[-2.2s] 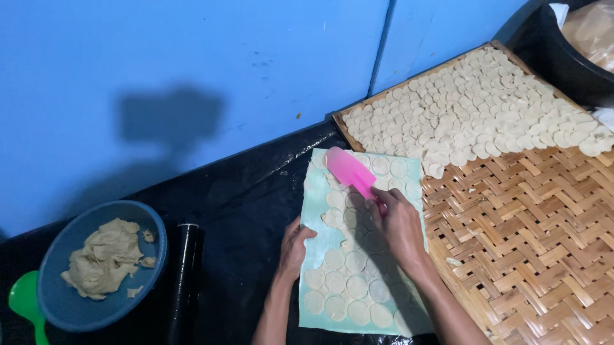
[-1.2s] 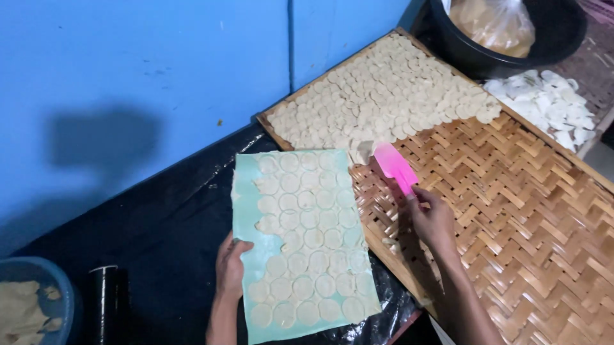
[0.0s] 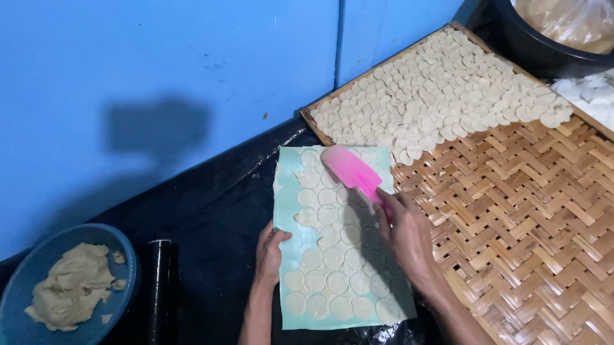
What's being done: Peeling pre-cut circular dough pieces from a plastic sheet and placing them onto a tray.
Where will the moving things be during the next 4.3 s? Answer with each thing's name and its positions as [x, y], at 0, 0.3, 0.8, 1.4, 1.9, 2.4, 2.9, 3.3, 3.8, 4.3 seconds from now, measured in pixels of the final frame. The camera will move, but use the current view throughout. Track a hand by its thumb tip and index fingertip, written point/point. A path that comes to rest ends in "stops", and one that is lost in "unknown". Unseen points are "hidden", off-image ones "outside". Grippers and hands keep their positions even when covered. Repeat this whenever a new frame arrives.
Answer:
pink spatula: [355, 173] [349, 174] [345, 173] [342, 178] [444, 174] [460, 170] [384, 178] [372, 170] [367, 174] [363, 174]
round dough piece: [311, 158] [311, 158] [311, 158] [309, 158] [417, 150] [427, 151] hidden hidden hidden hidden
right hand: [379, 208]/[380, 191] [372, 210]/[370, 191] [368, 208]/[367, 188] [366, 207]/[358, 200] [460, 209]/[456, 199] [472, 196]/[478, 189] [406, 212]/[408, 197] [393, 206]/[395, 187] [384, 202]/[386, 190] [385, 206]/[382, 198]

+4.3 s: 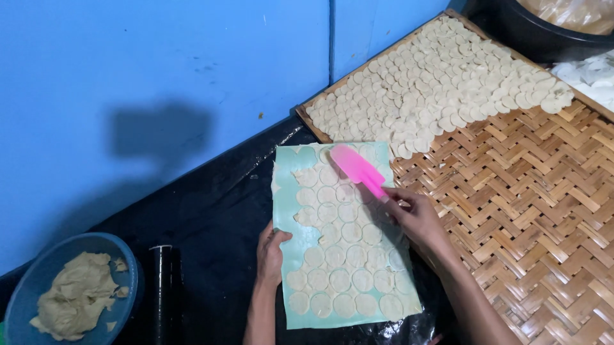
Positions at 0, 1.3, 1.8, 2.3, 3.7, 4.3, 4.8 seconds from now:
pink spatula: [360, 171] [357, 168] [354, 170] [304, 141] [431, 106] [387, 150] [349, 181]
round dough piece: [327, 155] [328, 154] [327, 154] hidden [433, 141] stops
right hand: [384, 201]/[381, 193] [381, 197]/[381, 187] [364, 202]/[379, 190] [327, 176]/[331, 162] [438, 138]/[444, 132] [410, 176]/[411, 169] [373, 210]/[375, 195]

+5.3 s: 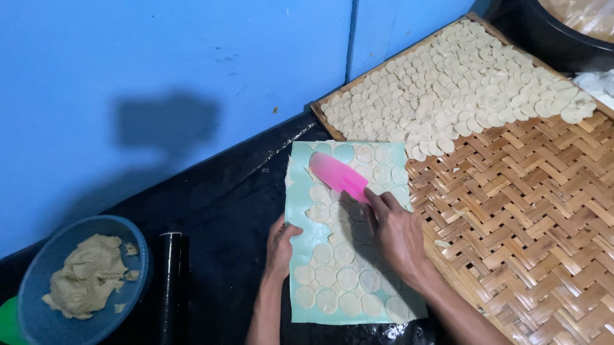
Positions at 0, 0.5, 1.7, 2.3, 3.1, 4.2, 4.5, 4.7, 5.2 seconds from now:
pink spatula: [342, 177] [345, 189] [328, 168] [364, 184] [355, 184] [364, 184] [361, 186] [354, 184] [370, 180]
right hand: [367, 208]/[367, 190] [374, 223]/[371, 204] [356, 199]/[358, 185] [387, 214]/[390, 201] [377, 207]/[381, 196] [386, 212]/[389, 201] [383, 212]/[385, 202] [375, 208]/[379, 201] [394, 209]/[397, 198]

